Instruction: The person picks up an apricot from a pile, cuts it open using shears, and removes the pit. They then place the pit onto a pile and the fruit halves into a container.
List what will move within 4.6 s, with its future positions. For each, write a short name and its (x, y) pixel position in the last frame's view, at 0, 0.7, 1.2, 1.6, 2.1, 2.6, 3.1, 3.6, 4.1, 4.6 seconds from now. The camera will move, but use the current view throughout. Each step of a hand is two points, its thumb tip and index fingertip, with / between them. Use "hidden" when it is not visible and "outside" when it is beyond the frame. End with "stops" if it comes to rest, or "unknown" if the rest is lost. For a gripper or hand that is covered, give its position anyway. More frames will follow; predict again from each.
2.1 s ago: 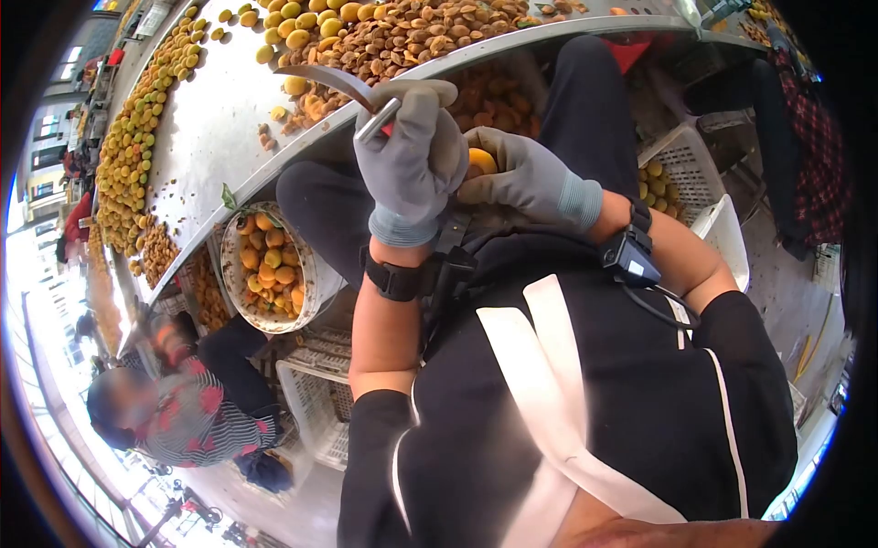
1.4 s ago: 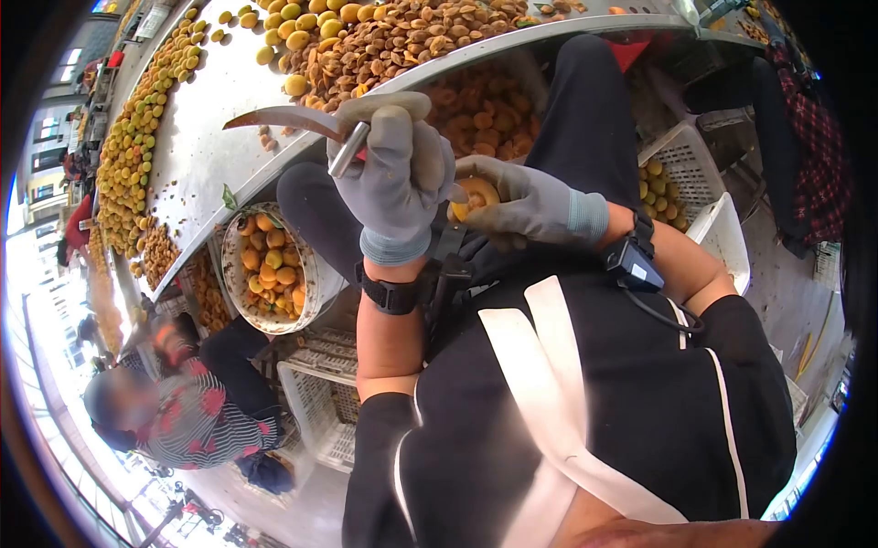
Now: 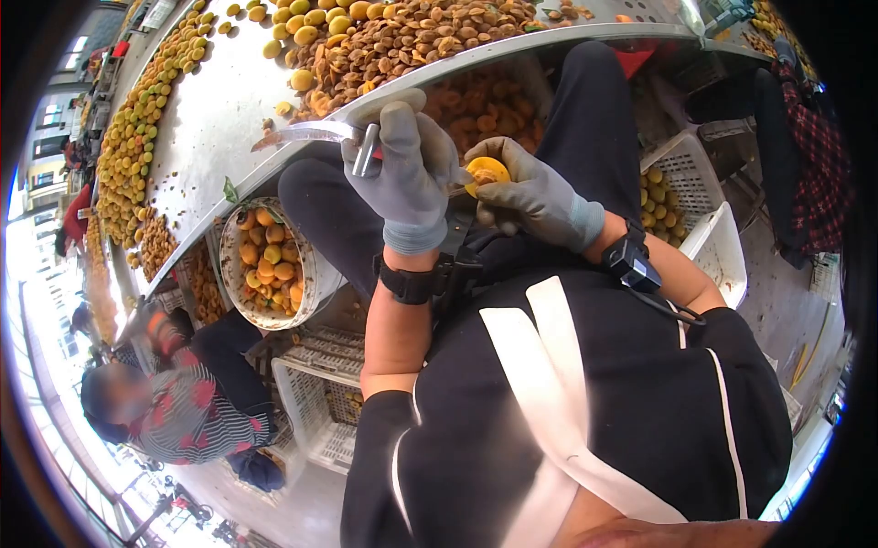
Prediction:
curved knife with red handle: (361, 138) (336, 155) (382, 142) (346, 130) (350, 129) (365, 88) (392, 79) (377, 102) (338, 48) (369, 78)
yellow-orange apricot: (486, 177) (487, 184) (489, 188) (488, 182) (492, 181) (490, 155) (487, 144) (505, 163) (473, 128) (478, 155)
left hand: (392, 111)/(416, 100) (366, 131)/(401, 102) (420, 123)/(437, 114) (376, 99)/(414, 98) (384, 96)/(425, 94) (396, 58)/(423, 59) (432, 56)/(455, 61) (421, 66)/(450, 68) (367, 16)/(407, 12) (408, 45)/(432, 46)
right hand: (478, 188)/(470, 163) (467, 198)/(462, 168) (470, 207)/(464, 177) (469, 197)/(461, 167) (473, 203)/(466, 166) (470, 173)/(464, 129) (469, 147)/(456, 150) (470, 208)/(464, 141) (464, 113)/(450, 93) (458, 101)/(444, 116)

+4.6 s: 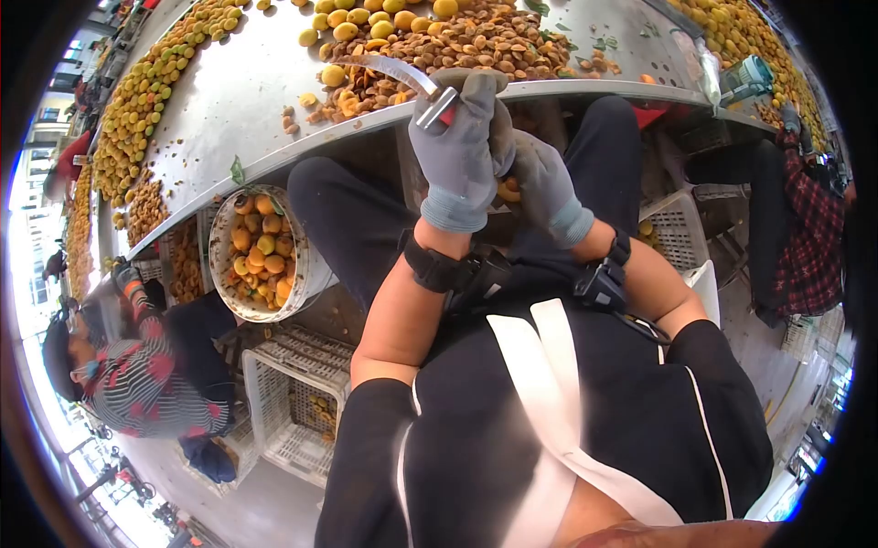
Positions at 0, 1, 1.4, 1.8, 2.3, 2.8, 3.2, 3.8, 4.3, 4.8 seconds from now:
curved knife with red handle: (436, 96) (374, 120) (403, 130) (422, 149) (426, 154) (435, 160) (443, 163) (478, 153) (472, 158) (358, 114)
yellow-orange apricot: (509, 189) (504, 155) (512, 160) (502, 190) (503, 189) (503, 196) (501, 205) (506, 208) (507, 195) (509, 182)
left hand: (482, 76)/(501, 82) (412, 85)/(432, 85) (441, 102)/(452, 105) (465, 115)/(471, 111) (480, 125)/(482, 117) (492, 131)/(490, 125) (492, 137)/(491, 128) (531, 144)/(528, 137) (521, 145)/(515, 131) (419, 80)/(424, 73)
right hand: (504, 135)/(483, 145) (527, 123)/(485, 136) (516, 149)/(494, 140) (495, 201)/(483, 182) (495, 193)/(482, 178) (496, 196)/(479, 189) (495, 203)/(476, 200) (485, 211)/(481, 211) (480, 194)/(471, 179) (513, 174)/(496, 162)

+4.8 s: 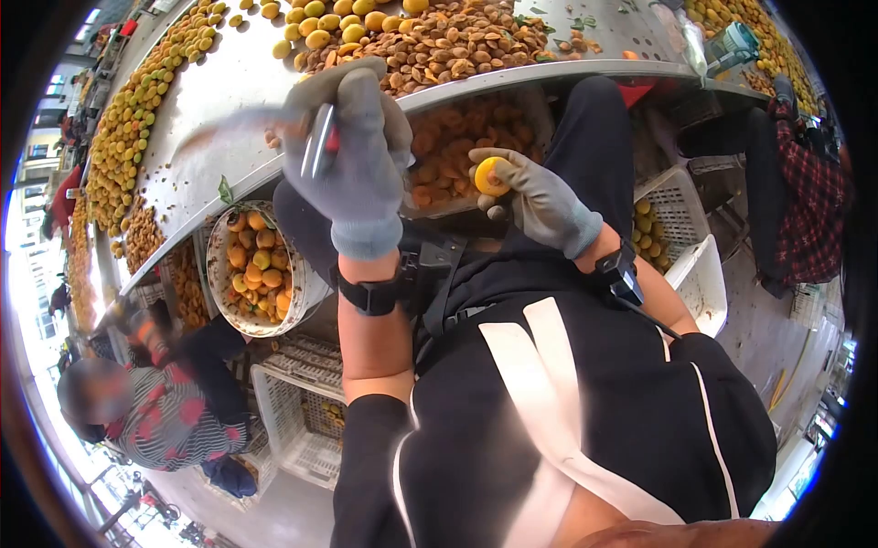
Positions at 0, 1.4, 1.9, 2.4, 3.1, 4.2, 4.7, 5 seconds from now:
curved knife with red handle: (316, 129) (456, 139) (444, 133) (448, 135) (468, 155) (487, 175) (443, 159) (468, 166)
yellow-orange apricot: (492, 175) (488, 135) (498, 144) (493, 149) hidden (509, 167) (476, 150) (485, 152)
left hand: (373, 85)/(380, 76) (481, 124)/(478, 103) (480, 117)/(507, 97) (475, 128)/(488, 118) (500, 146)/(488, 130) (519, 172)/(511, 140) (486, 153)/(473, 125) (509, 168)/(480, 121)
right hand: (495, 167)/(478, 156) (495, 121)/(487, 115) (521, 131)/(509, 113) (498, 148)/(489, 126) (492, 163)/(487, 147) (513, 167)/(496, 158) (490, 145)/(469, 135) (494, 145)/(479, 151)

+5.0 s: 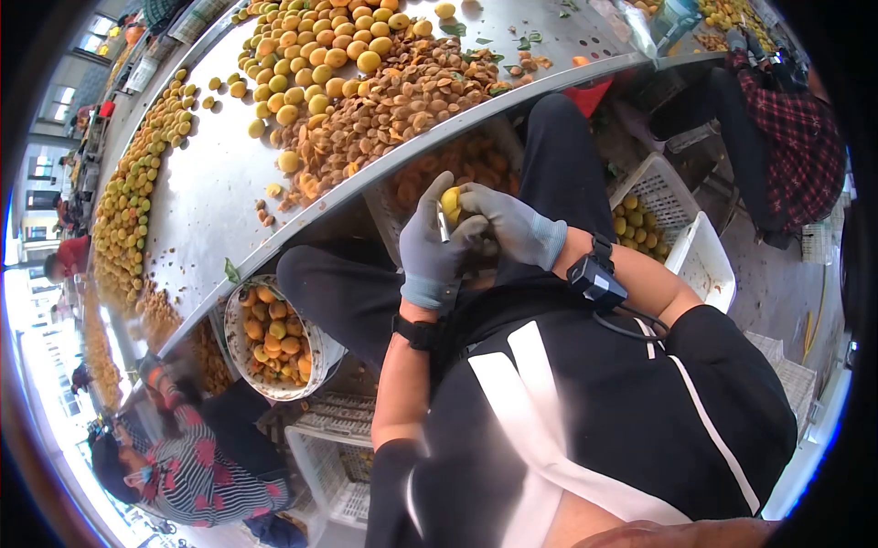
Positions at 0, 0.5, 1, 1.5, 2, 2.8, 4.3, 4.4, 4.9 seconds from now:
curved knife with red handle: (442, 221) (440, 231) (418, 216) (410, 210) (407, 210) (411, 207) (444, 206) (452, 213) (437, 219)
yellow apricot: hidden hidden hidden hidden hidden hidden (467, 177) (474, 176) (487, 171)
left hand: (478, 215)/(444, 175) (470, 208)/(446, 182) (439, 189)/(442, 181) (425, 186)/(441, 185) (427, 190)/(400, 183) (428, 194)/(423, 190) (445, 214)/(426, 189) (463, 221)/(449, 201) (448, 233)/(439, 201)
right hand: (461, 195)/(449, 204) (457, 212)/(444, 205) (453, 223)/(443, 202) (447, 223)/(442, 205) (489, 179)/(472, 187) (415, 65)/(404, 70) (445, 191)/(437, 174) (453, 189)/(446, 173) (480, 208)/(463, 151)

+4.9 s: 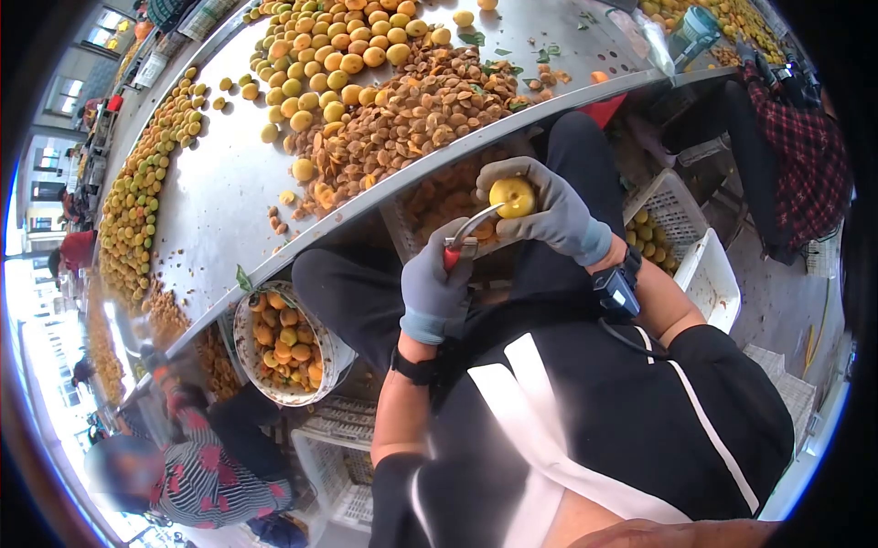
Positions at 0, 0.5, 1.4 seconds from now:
curved knife with red handle: (458, 240) (461, 251) (478, 226)
right hand: (503, 235)/(488, 176) (493, 245)/(488, 189) (505, 200)/(489, 173)

